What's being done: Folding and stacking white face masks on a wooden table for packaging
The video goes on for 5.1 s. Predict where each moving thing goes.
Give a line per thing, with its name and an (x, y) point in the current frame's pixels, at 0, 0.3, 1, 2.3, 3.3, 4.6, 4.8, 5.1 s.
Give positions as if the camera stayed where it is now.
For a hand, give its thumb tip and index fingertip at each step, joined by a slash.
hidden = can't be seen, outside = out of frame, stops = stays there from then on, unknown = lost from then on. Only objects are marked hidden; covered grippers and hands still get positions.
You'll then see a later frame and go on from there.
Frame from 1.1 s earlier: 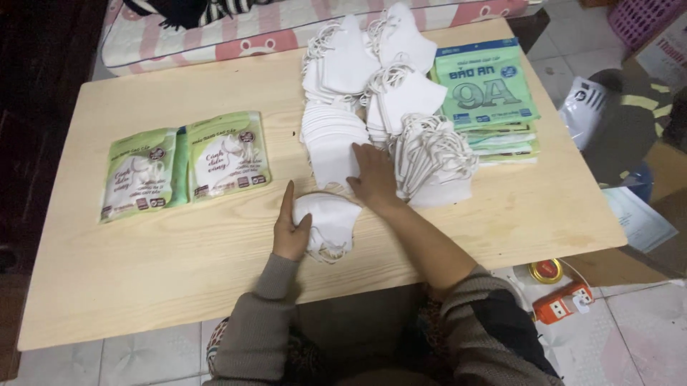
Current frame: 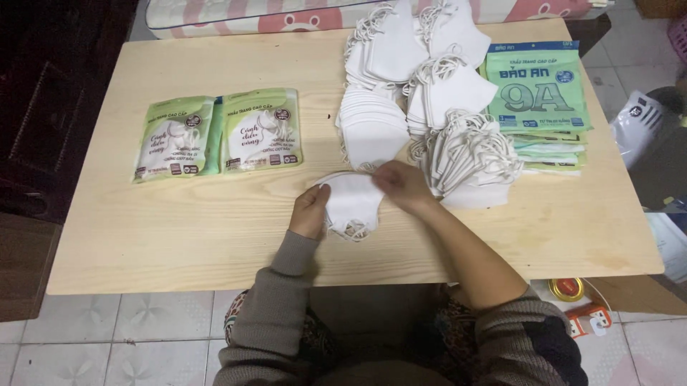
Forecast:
white face mask: (377, 142) (371, 142) (377, 150) (360, 205) hidden hidden hidden hidden
white face mask: hidden hidden hidden (367, 140) (361, 205) (356, 206) (355, 205) hidden
white face mask: hidden hidden hidden hidden (373, 138) (363, 144) (364, 144) (362, 197)
right hand: (374, 177)/(377, 170) (386, 154)/(401, 123) (398, 147)/(398, 139) (379, 149)/(385, 124) (364, 203)/(366, 195) (376, 145)/(377, 131) (374, 145)/(375, 137) (368, 192)/(372, 169)

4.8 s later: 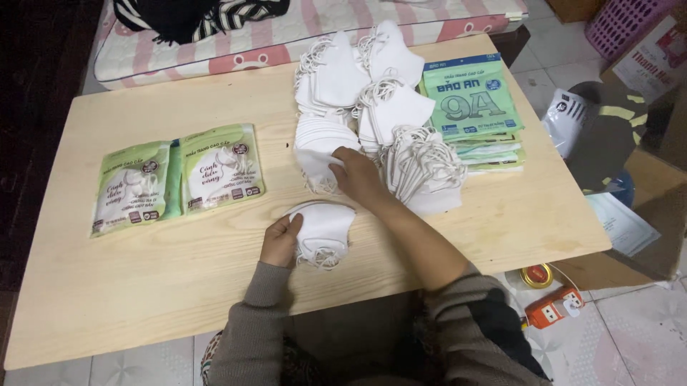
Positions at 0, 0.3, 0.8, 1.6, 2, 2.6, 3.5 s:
small stack of white face masks: (323, 232) (319, 232) (323, 233) (328, 233) (324, 228) (326, 226) (277, 206)
white face mask: (320, 168) (322, 219) (325, 228) (330, 229) (325, 223) hidden hidden
white face mask: hidden (329, 162) (329, 162) (329, 161) (329, 167) (327, 219) (274, 199)
left hand: (298, 215)/(302, 215) (290, 212)/(300, 214) (302, 214)/(308, 212) (305, 220)/(305, 209) (296, 214)/(297, 204) (295, 209)/(301, 202) (248, 203)/(251, 196)
right hand: (332, 168)/(332, 159) (329, 214)/(332, 191) (328, 226)/(330, 215) (345, 165)/(344, 138) (343, 161)/(347, 159) (346, 197)/(347, 187) (328, 226)/(331, 197)

